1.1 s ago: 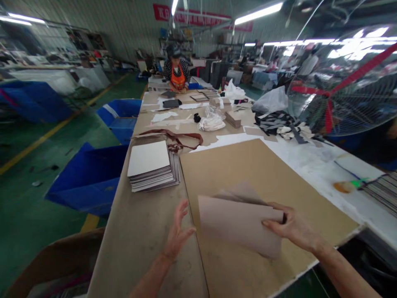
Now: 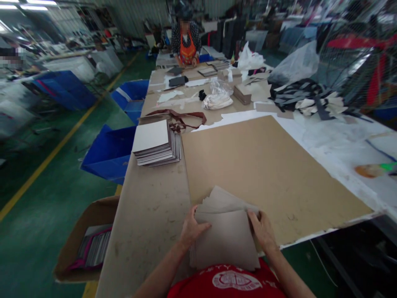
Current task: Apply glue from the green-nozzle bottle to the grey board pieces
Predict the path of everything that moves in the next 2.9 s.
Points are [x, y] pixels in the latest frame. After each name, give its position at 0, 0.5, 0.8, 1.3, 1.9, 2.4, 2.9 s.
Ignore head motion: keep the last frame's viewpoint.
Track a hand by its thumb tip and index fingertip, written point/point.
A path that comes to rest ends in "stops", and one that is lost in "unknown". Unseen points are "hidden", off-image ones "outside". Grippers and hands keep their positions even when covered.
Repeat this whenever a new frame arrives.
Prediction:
stack of grey board pieces: [225, 232] [225, 229] [226, 226] [235, 204] [239, 201] [243, 203] [261, 205]
left hand: [208, 224]/[199, 206] [208, 228]/[197, 207] [209, 227]/[194, 203] [213, 215]/[200, 190] [217, 209]/[205, 193] [217, 199]/[219, 195] [228, 215]/[244, 204]
right hand: [248, 209]/[252, 211] [242, 225]/[242, 216] [238, 224]/[242, 213] [252, 212]/[255, 193] [256, 209]/[259, 195] [263, 206]/[257, 195] [299, 211]/[284, 197]

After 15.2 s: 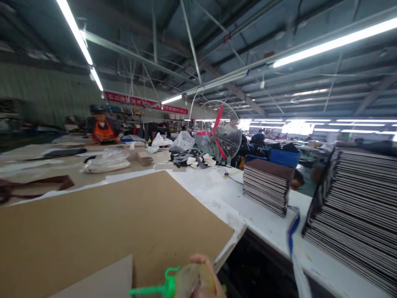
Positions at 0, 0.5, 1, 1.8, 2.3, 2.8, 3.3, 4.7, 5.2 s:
glue bottle with green nozzle: [191, 283] [176, 289] [158, 296] outside outside hidden hidden outside outside

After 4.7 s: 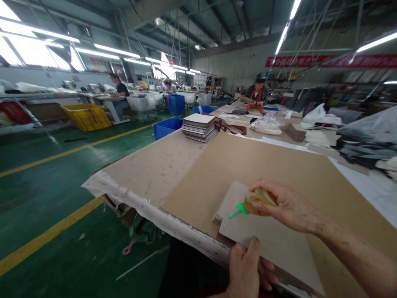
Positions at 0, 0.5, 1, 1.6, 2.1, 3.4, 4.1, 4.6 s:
single grey board piece: [270, 233] [265, 227] [267, 226] [262, 225] [262, 223] stops
glue bottle with green nozzle: [259, 201] [258, 175] [260, 179] [318, 198] [303, 191] [345, 219] [360, 246] [361, 244]
left hand: [259, 233]/[270, 255] [256, 234]/[269, 261] [258, 234]/[269, 259] [259, 235]/[269, 263] [261, 234]/[267, 259] [258, 236]/[261, 259] [259, 237]/[260, 258] [258, 238]/[257, 253]
right hand: [251, 201]/[249, 196] [253, 175]/[254, 173] [256, 179]/[256, 176] [310, 198]/[309, 194] [297, 193]/[296, 188] [333, 218]/[329, 212] [345, 241]/[336, 232] [349, 244]/[340, 232]

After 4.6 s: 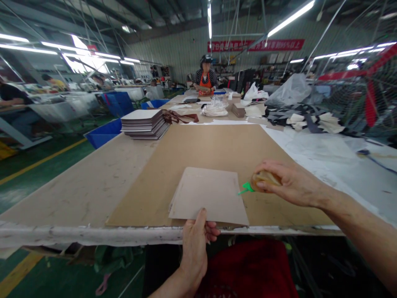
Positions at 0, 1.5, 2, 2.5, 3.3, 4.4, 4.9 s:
glue bottle with green nozzle: [264, 181] [274, 192] [284, 207] [284, 206] [270, 189] [295, 215] [210, 194]
right hand: [257, 184]/[255, 179] [268, 195]/[263, 185] [278, 210]/[270, 199] [279, 209]/[272, 198] [263, 190]/[260, 183] [286, 214]/[281, 202] [206, 194]/[204, 187]

